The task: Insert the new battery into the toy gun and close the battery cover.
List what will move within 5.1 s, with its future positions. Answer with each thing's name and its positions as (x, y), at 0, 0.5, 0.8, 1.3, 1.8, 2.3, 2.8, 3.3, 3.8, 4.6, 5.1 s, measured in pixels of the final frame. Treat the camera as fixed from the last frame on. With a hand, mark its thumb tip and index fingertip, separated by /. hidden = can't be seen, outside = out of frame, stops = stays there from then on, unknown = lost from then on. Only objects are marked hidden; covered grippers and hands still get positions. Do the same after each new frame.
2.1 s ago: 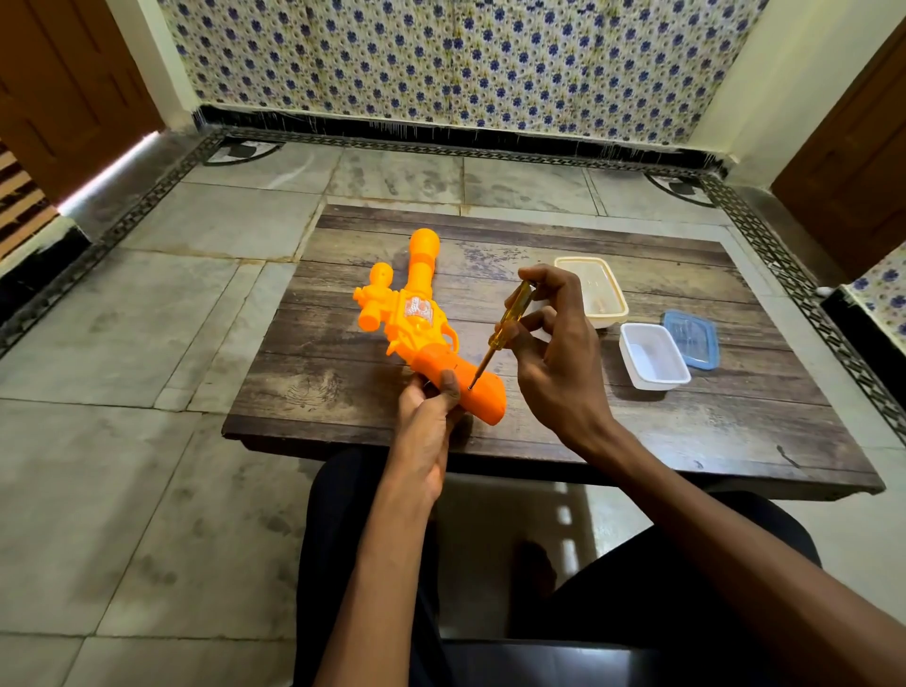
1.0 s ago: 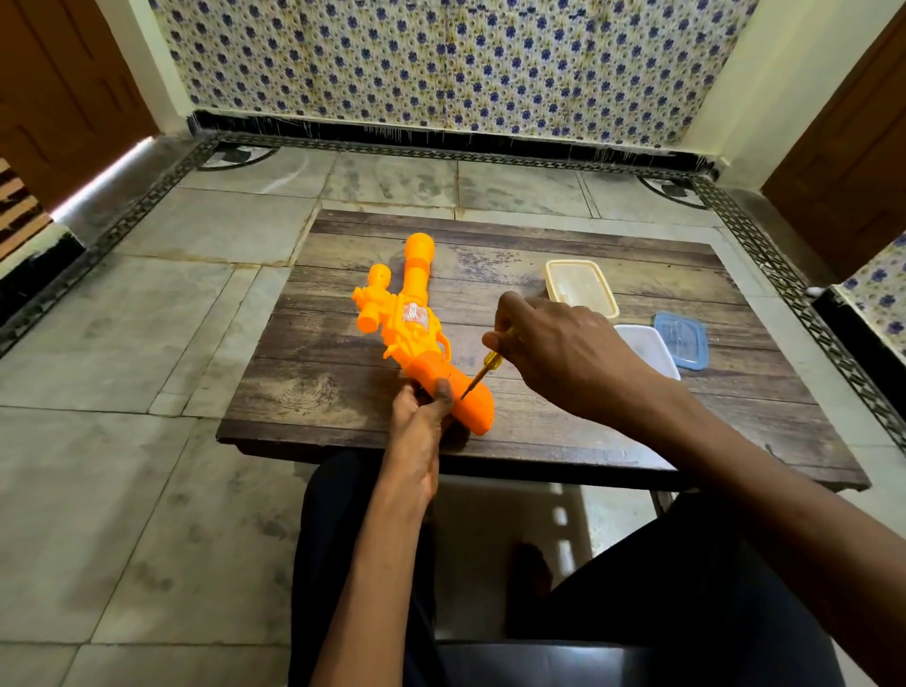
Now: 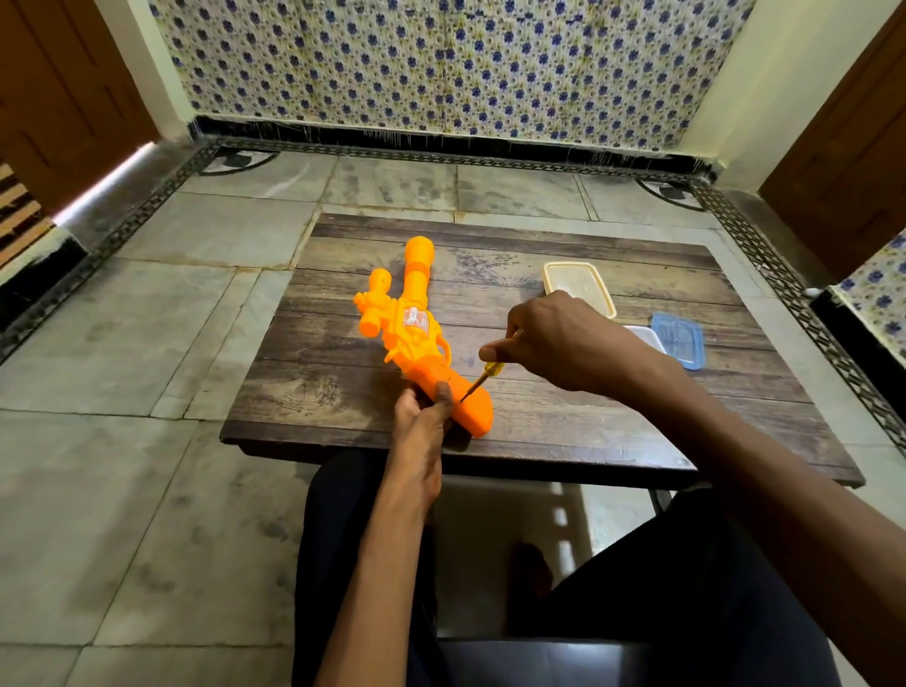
right hand: (478, 350)/(523, 355) (491, 373)/(491, 358) (470, 358)/(506, 361) (483, 385)/(477, 368) (458, 353)/(482, 341) (492, 363)/(486, 351) (492, 372)/(465, 335) (461, 362)/(474, 336) (466, 367)/(481, 343) (473, 372)/(484, 352) (475, 338)/(507, 373)

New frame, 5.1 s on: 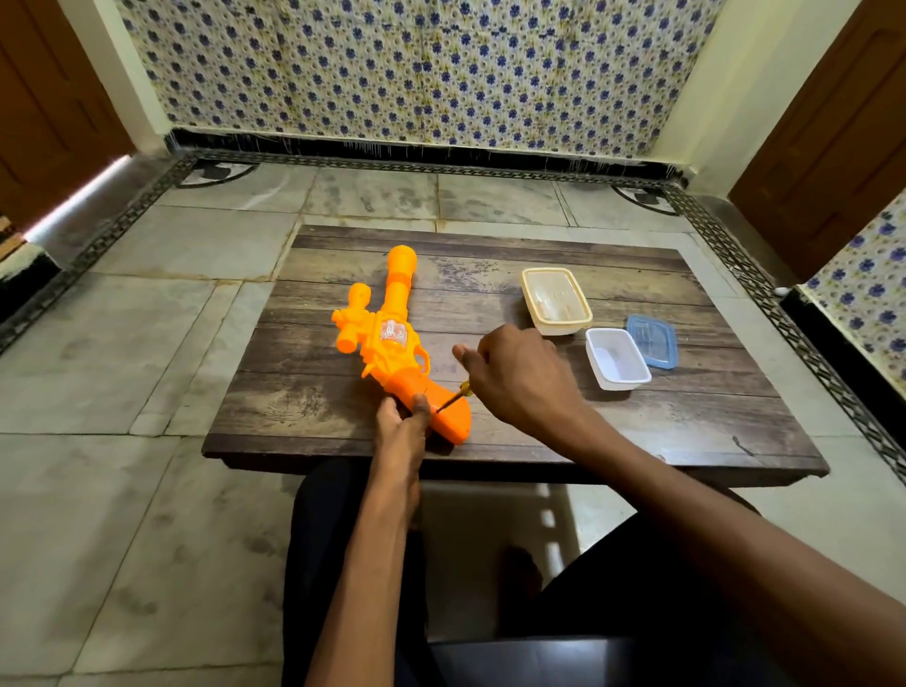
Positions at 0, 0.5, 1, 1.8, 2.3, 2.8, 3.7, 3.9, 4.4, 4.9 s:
right hand: (455, 343)/(487, 377) (456, 375)/(466, 375) (452, 385)/(468, 370) (446, 367)/(469, 360) (460, 391)/(468, 376) (456, 357)/(478, 370) (462, 375)/(471, 378) (470, 364)/(480, 375) (465, 395)/(461, 379) (467, 390)/(447, 381)

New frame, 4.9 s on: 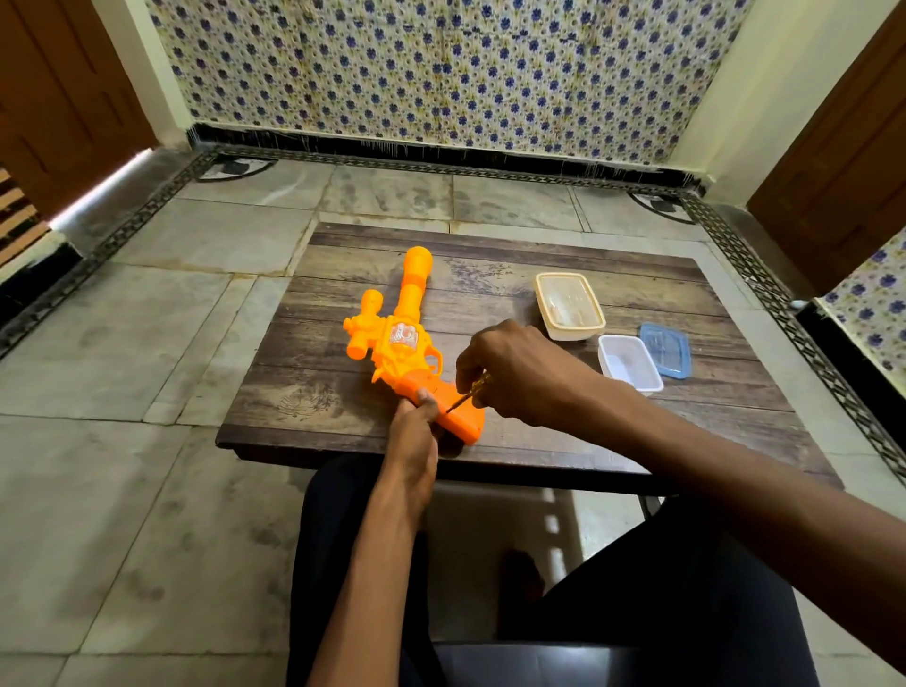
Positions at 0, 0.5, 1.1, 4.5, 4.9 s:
yellow screwdriver: (477, 387) (457, 392) (455, 401) (456, 410) (510, 371)
right hand: (479, 392)/(458, 382) (466, 385)/(441, 379) (446, 390)/(456, 380) (450, 401)/(478, 390) (476, 402)/(492, 389)

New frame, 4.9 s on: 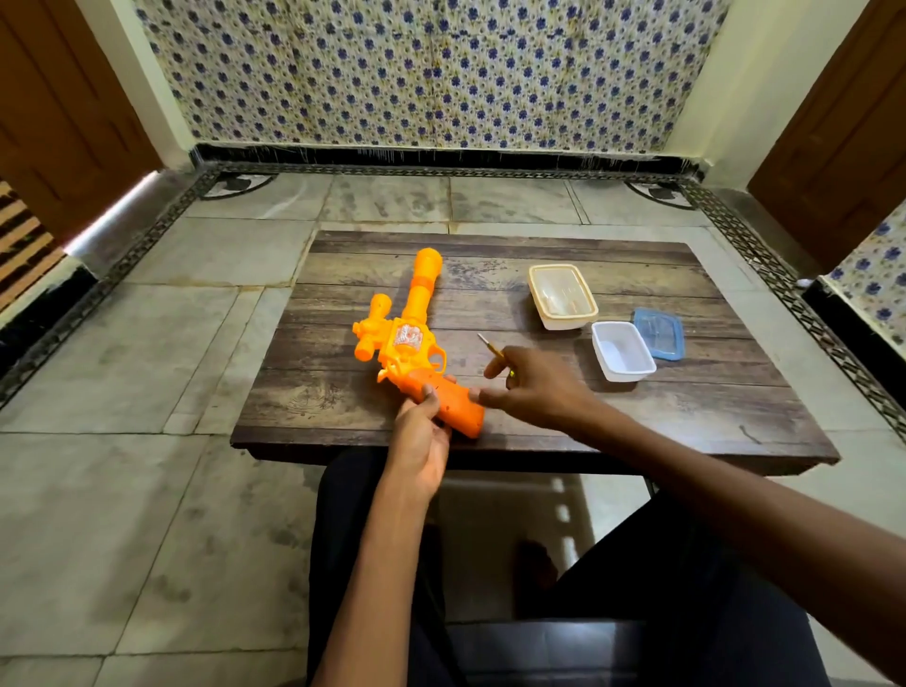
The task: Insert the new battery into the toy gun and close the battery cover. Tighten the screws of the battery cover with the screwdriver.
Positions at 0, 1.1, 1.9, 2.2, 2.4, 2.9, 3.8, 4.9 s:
orange toy gun: (409, 346) (391, 341) stops
yellow screwdriver: (503, 360) (470, 381) (731, 371) (739, 370) (746, 364) (746, 371) (747, 383) (747, 383)
blue plastic lid: (660, 334) (660, 334) (660, 334) (660, 334) (660, 334) (659, 331) (632, 325) (618, 354)
left hand: (432, 393)/(435, 384) (415, 393)/(398, 394) (585, 393)/(563, 375) (592, 401)/(564, 368) (588, 399)/(563, 368) (582, 382)/(571, 365) (595, 331)/(591, 340) (608, 347)/(593, 351)
right hand: (472, 392)/(488, 379) (444, 417)/(458, 385) (714, 371)/(713, 377) (724, 375)/(724, 387) (722, 353)/(729, 365) (650, 334)/(691, 332) (674, 343)/(659, 339) (638, 358)/(654, 365)

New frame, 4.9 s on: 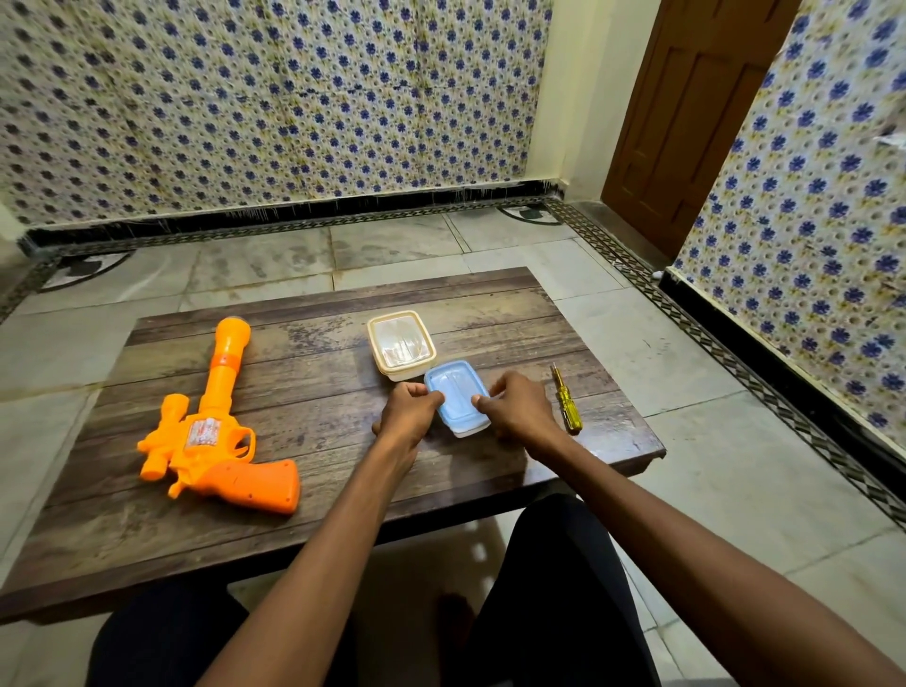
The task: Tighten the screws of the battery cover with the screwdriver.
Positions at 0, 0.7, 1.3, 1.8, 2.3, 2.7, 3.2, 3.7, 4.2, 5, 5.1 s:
blue plastic lid: (459, 394) (425, 448) (408, 451) (415, 455) (460, 435) (482, 436) (485, 410) (434, 290) (449, 316) (395, 264) (381, 237)
small white plastic container: (462, 407) (425, 456) (408, 460) (414, 464) (461, 443) (482, 443) (485, 420) (431, 301) (445, 319) (390, 260) (376, 231)
cream battery box: (401, 344) (401, 344) (401, 344) (401, 344) (401, 344) (401, 344) (401, 344) (404, 346) (405, 353) (362, 287) (351, 268)
left hand: (444, 390)/(435, 396) (402, 417)/(400, 408) (349, 387)/(379, 421) (366, 388)/(394, 429) (432, 390)/(425, 408) (459, 384)/(447, 400) (434, 405)/(433, 405) (374, 315)/(369, 331) (383, 336)/(372, 346) (341, 261)/(339, 269) (333, 239)/(341, 245)
right hand: (473, 396)/(490, 399) (451, 429)/(438, 420) (428, 379)/(419, 429) (440, 391)/(431, 435) (500, 377)/(485, 417) (498, 386)/(507, 428) (508, 414)/(506, 415) (454, 288)/(443, 296) (461, 308)/(453, 314) (413, 248)/(408, 258) (398, 218)/(396, 231)

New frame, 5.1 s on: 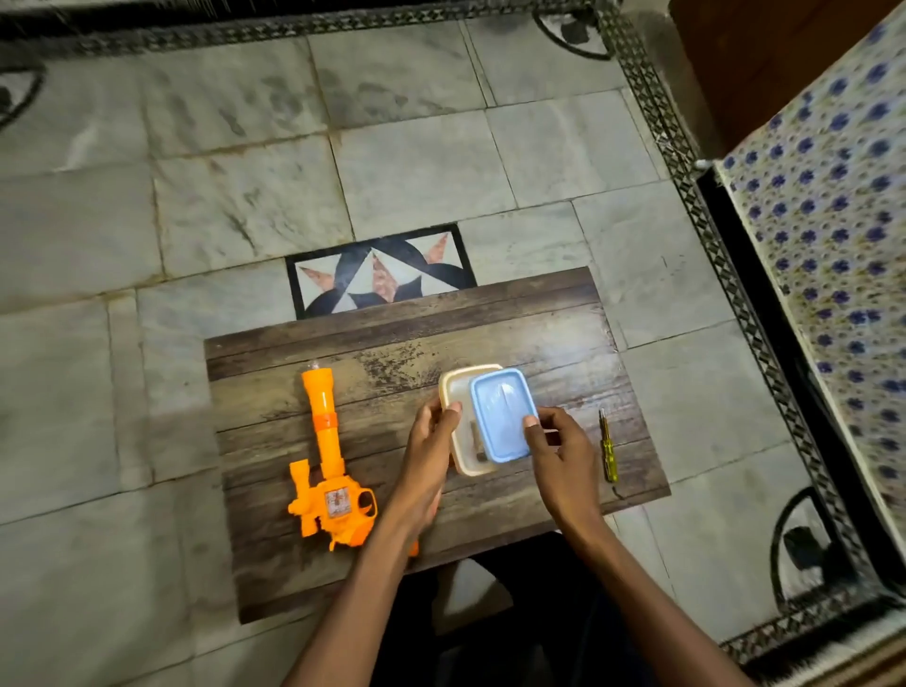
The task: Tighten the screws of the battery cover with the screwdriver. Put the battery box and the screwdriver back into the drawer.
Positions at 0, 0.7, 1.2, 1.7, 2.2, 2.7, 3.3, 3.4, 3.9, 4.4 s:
yellow screwdriver: (607, 450) (607, 447) (602, 443) (589, 388) (305, 450) outside hidden hidden hidden hidden
blue plastic lid: (505, 415) (504, 433) (521, 423) (499, 415) (210, 492) outside hidden hidden hidden hidden
small white plastic container: (505, 421) (504, 437) (521, 427) (500, 421) (220, 497) outside hidden hidden hidden hidden
cream battery box: (469, 418) (507, 431) (526, 419) (505, 415) (176, 526) hidden hidden hidden hidden hidden
left hand: (458, 406)/(460, 398) (484, 419)/(493, 419) (502, 405)/(513, 410) (456, 408)/(480, 399) (102, 525)/(183, 481) unknown
right hand: (529, 415)/(522, 418) (610, 454)/(617, 456) (604, 450)/(610, 448) (586, 367)/(571, 385) (112, 398)/(186, 447) unknown

